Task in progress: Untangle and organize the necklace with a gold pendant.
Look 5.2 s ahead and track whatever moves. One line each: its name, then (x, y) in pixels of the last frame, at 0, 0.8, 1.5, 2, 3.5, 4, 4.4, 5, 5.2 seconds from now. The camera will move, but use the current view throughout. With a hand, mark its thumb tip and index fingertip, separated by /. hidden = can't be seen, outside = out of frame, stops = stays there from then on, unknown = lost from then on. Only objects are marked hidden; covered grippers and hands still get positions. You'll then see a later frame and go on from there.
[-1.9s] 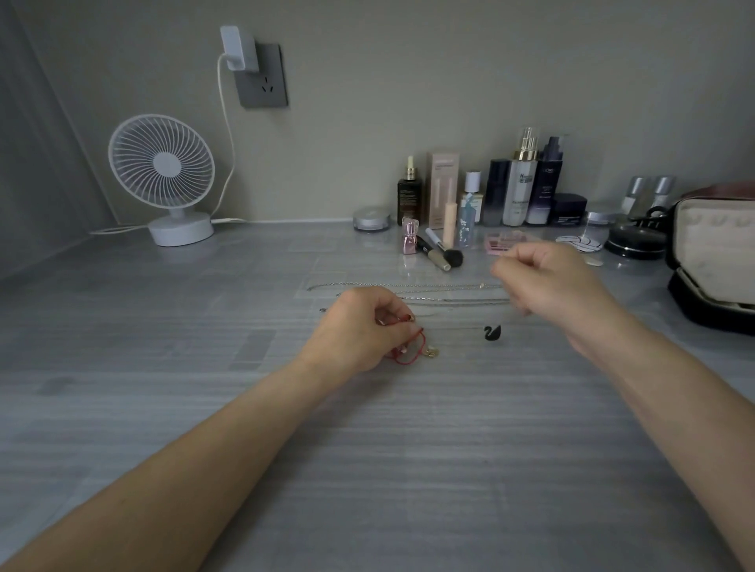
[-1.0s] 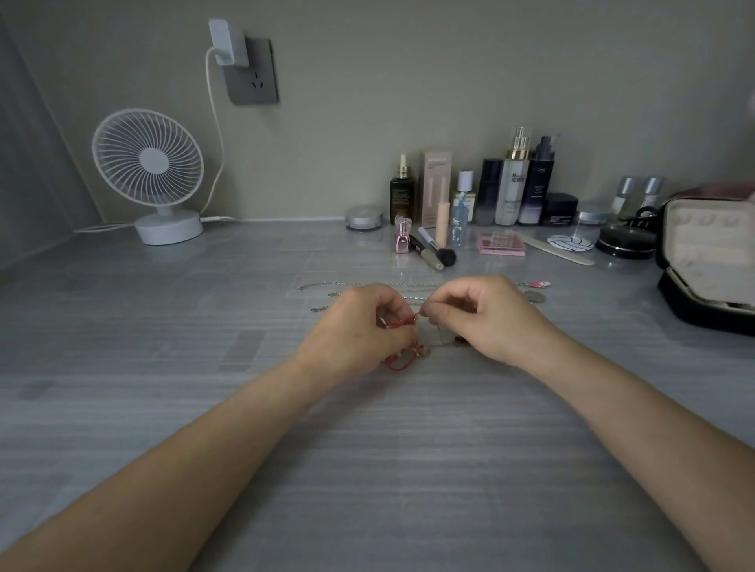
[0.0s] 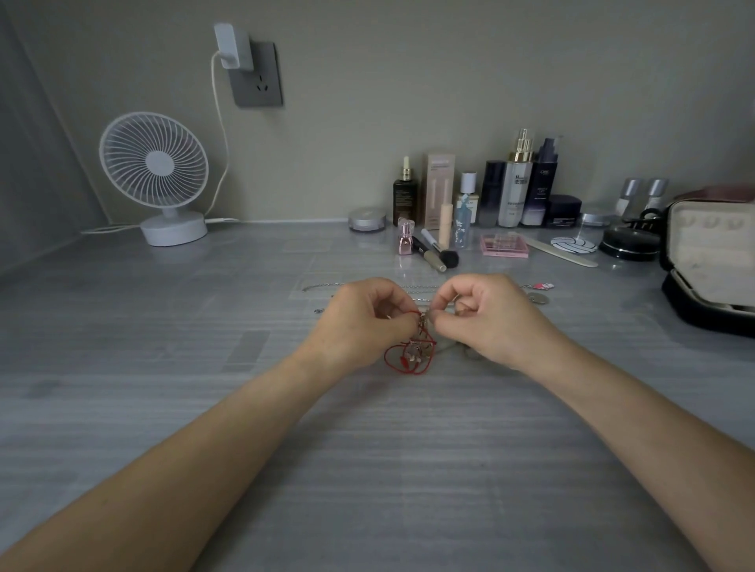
tangled necklaces with red cord: (412, 350) (411, 350) (408, 347) (402, 344) (403, 334) (402, 338) (407, 339) (420, 313) (418, 315)
left hand: (415, 320)/(418, 316) (412, 320)/(412, 318) (405, 305)/(405, 304) (418, 309)/(420, 311) (417, 288)/(419, 315) (415, 299)/(413, 310) (415, 299)/(404, 331) (406, 288)/(414, 309) (393, 283)/(399, 302)
right hand: (426, 318)/(432, 321) (428, 321)/(422, 324) (428, 302)/(420, 308) (429, 301)/(421, 313) (438, 289)/(439, 295) (421, 323)/(426, 329) (426, 299)/(431, 308) (454, 263)/(455, 274) (454, 263)/(452, 273)

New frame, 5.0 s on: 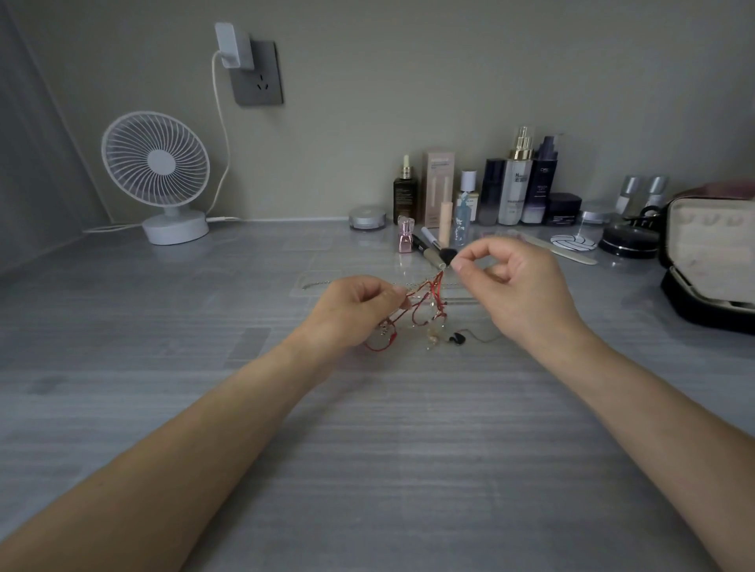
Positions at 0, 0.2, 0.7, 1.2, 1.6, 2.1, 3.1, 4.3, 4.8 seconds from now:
tangled necklaces with red cord: (419, 309) (417, 311) (418, 323) (422, 335) (420, 338) (418, 334) (421, 346) (386, 329) (395, 329)
left hand: (405, 284)/(413, 305) (392, 279)/(398, 299) (372, 265)/(382, 277) (428, 308)/(431, 308) (434, 312)/(429, 311) (414, 305)/(412, 309) (441, 305)/(432, 305) (390, 276)/(390, 287) (410, 287)/(404, 299)
right hand: (453, 259)/(453, 271) (452, 259)/(450, 270) (439, 275)/(440, 282) (430, 274)/(428, 282) (418, 296)/(429, 308) (439, 294)/(443, 304) (428, 289)/(431, 290) (424, 304)/(415, 304) (442, 271)/(445, 274)

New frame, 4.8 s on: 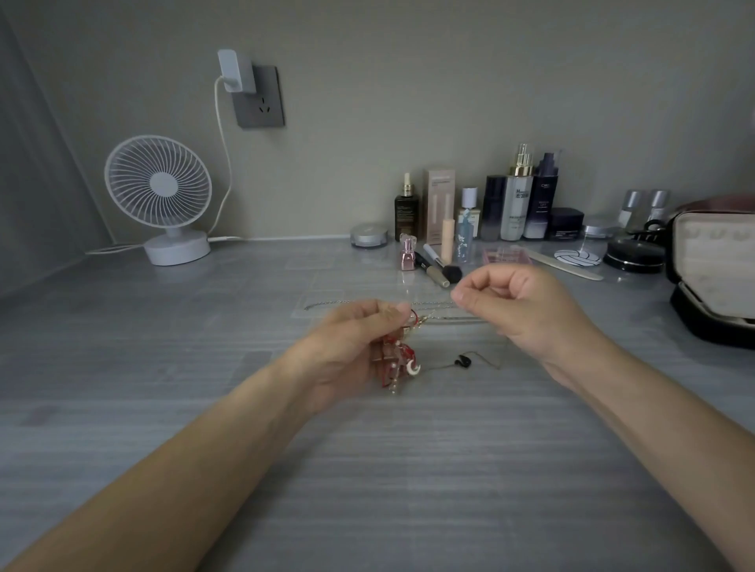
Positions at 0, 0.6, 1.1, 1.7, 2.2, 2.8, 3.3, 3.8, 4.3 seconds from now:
tangled necklaces with red cord: (400, 354) (394, 355) (392, 356) (390, 351) (386, 342) (391, 358) (401, 360) (403, 358) (393, 365)
left hand: (415, 310)/(408, 322) (397, 301)/(404, 330) (396, 295)/(404, 324) (390, 280)/(399, 311) (377, 269)/(387, 298) (388, 283)/(399, 311) (412, 305)/(431, 333) (405, 302)/(407, 333) (389, 290)/(402, 319)
right hand: (447, 292)/(450, 297) (466, 276)/(465, 288) (433, 322)/(442, 355) (395, 377)/(397, 374) (398, 370)/(397, 361) (447, 297)/(459, 310) (450, 291)/(481, 304) (468, 279)/(492, 287) (427, 322)/(429, 334)

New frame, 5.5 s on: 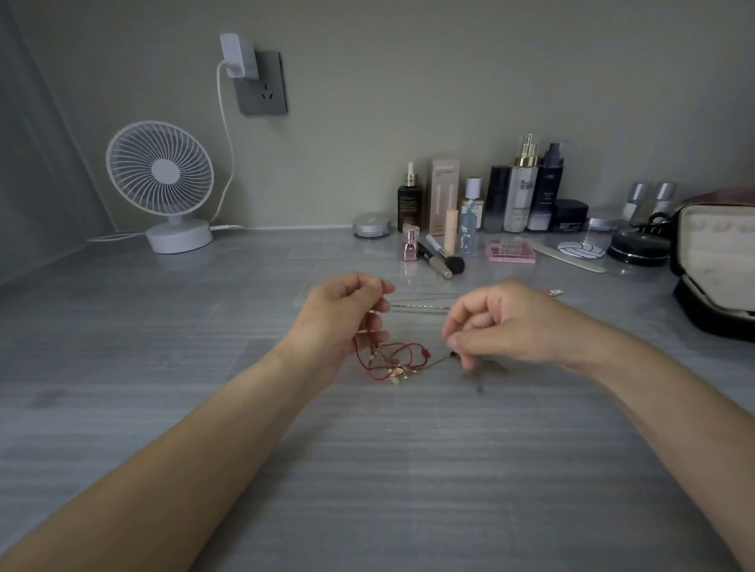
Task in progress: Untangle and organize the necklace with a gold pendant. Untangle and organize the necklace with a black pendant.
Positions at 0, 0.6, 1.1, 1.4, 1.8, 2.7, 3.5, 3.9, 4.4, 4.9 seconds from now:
tangled necklaces with red cord: (392, 357) (379, 334) (379, 348) (431, 342) (441, 352) (426, 337) (416, 339) (402, 333) (403, 330) (406, 336)
left hand: (380, 282)/(395, 291) (344, 259)/(359, 263) (365, 295)/(373, 298) (420, 319)/(424, 308) (434, 325)/(450, 326) (412, 310)/(427, 304) (389, 282)/(389, 267) (370, 273)/(365, 258) (353, 263)/(346, 249) (364, 299)/(362, 282)
right hand: (444, 346)/(444, 347) (487, 341)/(488, 345) (464, 339)/(469, 335) (453, 334)/(457, 339) (441, 307)/(447, 320) (443, 310)/(443, 313) (481, 260)/(492, 290) (472, 276)/(479, 286) (499, 293)/(510, 313) (473, 316)/(480, 319)

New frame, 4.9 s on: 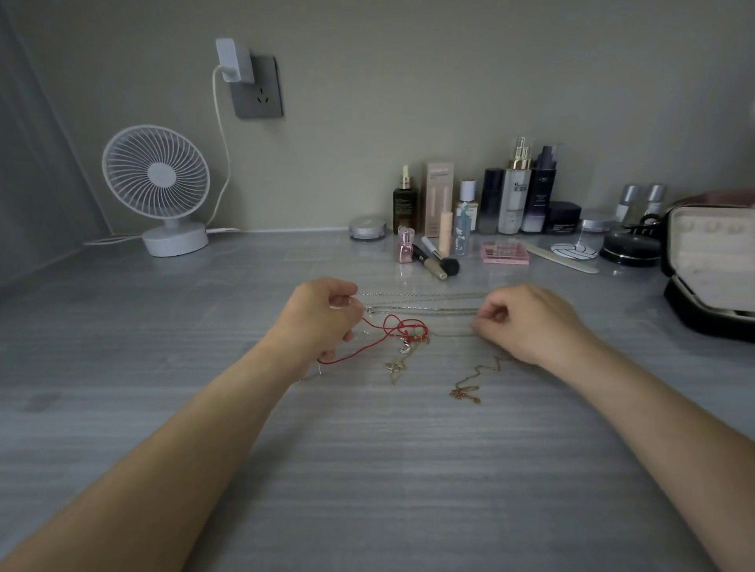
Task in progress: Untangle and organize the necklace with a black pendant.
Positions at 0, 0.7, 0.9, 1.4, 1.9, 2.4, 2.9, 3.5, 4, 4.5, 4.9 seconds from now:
tangled necklaces with red cord: (401, 337) (409, 329) (424, 339) (415, 359) (415, 348) (417, 345) stops
left hand: (359, 301)/(357, 284) (423, 332)/(422, 311) (433, 328)/(430, 332) (429, 324)/(431, 333) (425, 310)/(428, 316) (422, 316)/(423, 315) (417, 302)/(416, 313) (407, 303)/(423, 299) (427, 309)/(429, 314) (417, 299)/(420, 307) (405, 296)/(409, 309)
right hand: (467, 317)/(473, 320) (427, 301)/(431, 317) (418, 303)/(423, 315) (420, 314)/(423, 317) (427, 308)/(433, 314) (425, 309)/(432, 315) (422, 304)/(431, 315) (428, 289)/(430, 304) (430, 286)/(435, 303) (421, 310)/(423, 314) (423, 321)/(427, 325)

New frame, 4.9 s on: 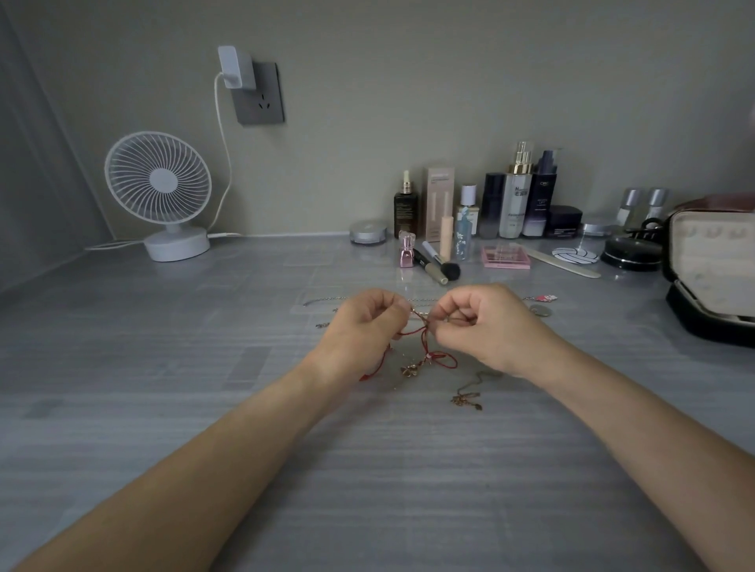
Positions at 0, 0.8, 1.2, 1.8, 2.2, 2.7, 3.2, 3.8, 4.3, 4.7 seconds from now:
tangled necklaces with red cord: (423, 349) (426, 354) (431, 353) (419, 358) (418, 355) (429, 362) (422, 349) (435, 364) stops
left hand: (405, 302)/(410, 316) (406, 297)/(408, 302) (444, 333)/(429, 325) (421, 322)/(427, 323) (415, 310)/(418, 314) (425, 322)/(429, 325) (399, 298)/(405, 302) (432, 328)/(439, 317) (429, 311)/(439, 322) (442, 319)/(446, 330)
right hand: (424, 328)/(428, 331) (412, 324)/(418, 329) (429, 299)/(417, 309) (419, 326)/(422, 323) (435, 320)/(436, 325) (427, 318)/(413, 319) (428, 307)/(434, 333) (429, 298)/(427, 301) (428, 307)/(424, 307) (435, 314)/(428, 309)

